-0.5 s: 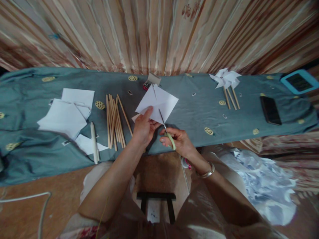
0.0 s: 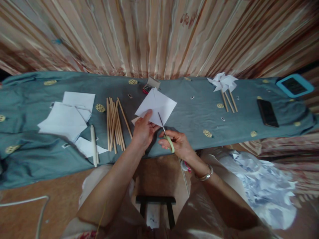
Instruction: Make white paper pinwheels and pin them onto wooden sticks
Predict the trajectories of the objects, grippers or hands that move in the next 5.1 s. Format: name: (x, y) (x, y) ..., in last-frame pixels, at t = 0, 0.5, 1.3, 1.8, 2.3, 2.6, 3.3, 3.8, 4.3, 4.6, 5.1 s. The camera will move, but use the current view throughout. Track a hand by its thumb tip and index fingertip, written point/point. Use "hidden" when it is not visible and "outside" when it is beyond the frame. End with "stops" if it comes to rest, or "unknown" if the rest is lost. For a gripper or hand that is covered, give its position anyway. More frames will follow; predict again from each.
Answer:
white paper square with slits: (156, 107) (155, 106) (165, 120) (172, 115) (162, 110) (153, 104) (155, 107) (155, 107) (156, 108) (158, 109) (158, 110)
scissors with light green handles: (165, 134) (165, 135) (194, 118) (193, 118) (187, 119) (175, 134) (173, 138) stops
left hand: (154, 109)/(151, 110) (152, 107)/(149, 109) (164, 118)/(161, 119) (169, 116)/(170, 116) (162, 115)/(162, 113) (152, 110)/(154, 107) (155, 112)/(158, 106) (155, 112)/(159, 107) (154, 112)/(156, 106) (157, 114)/(159, 107) (157, 114)/(160, 108)
right hand: (156, 143)/(160, 140) (157, 147)/(159, 140) (181, 126)/(183, 118) (177, 122)/(183, 118) (174, 122)/(176, 121) (169, 141)/(167, 139) (167, 146)/(167, 145) stops

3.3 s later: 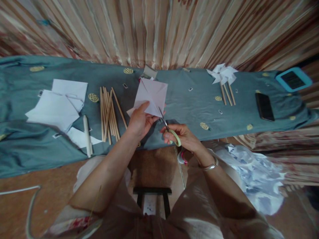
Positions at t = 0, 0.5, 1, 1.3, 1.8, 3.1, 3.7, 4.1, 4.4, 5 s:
white paper square with slits: (151, 97) (151, 97) (151, 98) (154, 100) (154, 100) (155, 103) (155, 103) (151, 101) (148, 99) (170, 118)
scissors with light green handles: (168, 128) (167, 128) (167, 128) (167, 128) (167, 127) (168, 127) (168, 127) (169, 132) (187, 129) (189, 111)
left hand: (151, 102)/(155, 97) (151, 102)/(155, 97) (150, 103)/(152, 96) (152, 104)/(156, 98) (153, 105)/(156, 98) (155, 108)/(158, 101) (155, 107)/(157, 101) (152, 105)/(153, 99) (150, 104)/(149, 96) (170, 126)/(174, 127)
right hand: (162, 136)/(162, 136) (162, 136)/(162, 136) (162, 137)/(162, 135) (161, 137)/(162, 135) (161, 137)/(162, 134) (161, 136)/(162, 134) (161, 136)/(163, 135) (162, 144)/(164, 139) (179, 134)/(183, 130) (190, 116)/(195, 109)

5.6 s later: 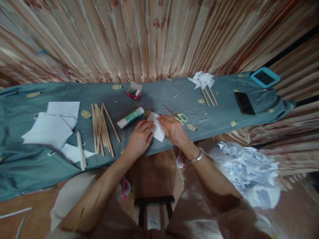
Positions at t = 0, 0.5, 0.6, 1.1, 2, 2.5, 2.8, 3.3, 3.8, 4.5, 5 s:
green and white glue stick: (134, 116) (134, 116) (134, 116) (134, 116) (134, 116) (134, 116) (134, 116) (134, 116) (134, 116) (133, 116) (146, 111)
white glue stick cap: (122, 123) (122, 123) (122, 123) (122, 123) (122, 123) (122, 123) (122, 123) (122, 123) (122, 123) (128, 122) (134, 121)
left hand: (152, 133)/(156, 128) (152, 133)/(155, 127) (152, 134)/(156, 127) (151, 135)/(158, 129) (151, 135)/(158, 129) (152, 135)/(158, 129) (152, 135)/(157, 129) (152, 135)/(157, 129) (149, 140)/(150, 130) (131, 125)/(128, 114) (142, 121)/(142, 119)
right hand: (162, 122)/(156, 120) (157, 124)/(151, 120) (157, 124)/(151, 120) (156, 118)/(149, 114) (168, 120)/(167, 113) (164, 134)/(156, 134) (165, 140)/(158, 140) (165, 134)/(160, 124) (162, 133)/(155, 125) (160, 131)/(157, 121) (158, 126)/(157, 117)

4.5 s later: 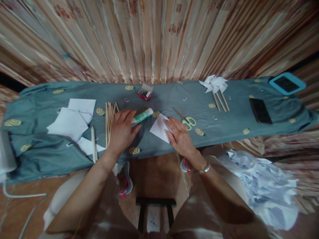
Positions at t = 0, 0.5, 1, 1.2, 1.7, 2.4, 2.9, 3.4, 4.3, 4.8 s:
green and white glue stick: (143, 116) (155, 112) (182, 117) (187, 115) (186, 118) (180, 116) (178, 117) (177, 116) (179, 117) (176, 117)
white glue stick cap: (138, 122) (144, 121) (162, 132) (143, 122) (140, 122) (135, 121) stops
left hand: (140, 124)/(139, 114) (152, 122)/(151, 120) (166, 129)/(167, 130) (151, 123)/(152, 117) (145, 121)/(148, 114) (167, 144)/(169, 132) stops
right hand: (168, 132)/(165, 122) (167, 127)/(166, 118) (181, 114)/(175, 119) (189, 107)/(182, 115) (182, 116)/(180, 116) (172, 119)/(174, 121) (171, 116)/(172, 123) (167, 122)/(173, 123) (169, 122)/(174, 120) (167, 123)/(172, 122)

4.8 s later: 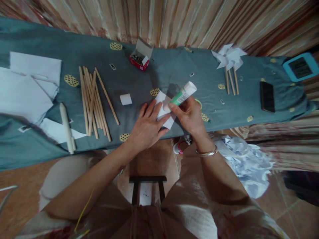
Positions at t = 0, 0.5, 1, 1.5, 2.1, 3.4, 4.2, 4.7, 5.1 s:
green and white glue stick: (180, 98) (177, 95) (175, 94) (172, 95) (170, 98) (178, 98) (177, 95) (174, 94) (172, 94)
right hand: (169, 104)/(175, 103) (165, 103)/(172, 100) (163, 103)/(170, 101) (161, 105)/(167, 100) (161, 109)/(165, 101) (166, 109)/(172, 102) (166, 104)/(171, 99) (164, 103)/(169, 97) (163, 103)/(168, 99)

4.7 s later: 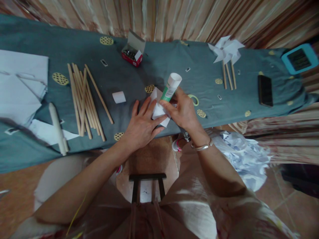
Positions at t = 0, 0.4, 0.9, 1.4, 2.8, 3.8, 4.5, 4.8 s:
green and white glue stick: (169, 90) (167, 90) (165, 92) (165, 94) (171, 93) (192, 83) (177, 89) (169, 91)
white glue stick cap: (119, 97) (119, 97) (119, 97) (119, 97) (119, 97) (119, 97) (133, 101) (140, 102)
left hand: (162, 128)/(168, 116) (162, 128)/(169, 116) (163, 128)/(167, 117) (162, 128)/(165, 118) (162, 128)/(168, 116) (163, 128)/(166, 111) (134, 106)/(133, 96) (142, 109)/(140, 98)
right hand: (159, 100)/(164, 94) (158, 100)/(163, 96) (156, 101)/(161, 95) (155, 105)/(160, 98) (160, 104)/(165, 96) (186, 84)/(180, 88) (175, 88)/(171, 90) (165, 90)/(164, 93)

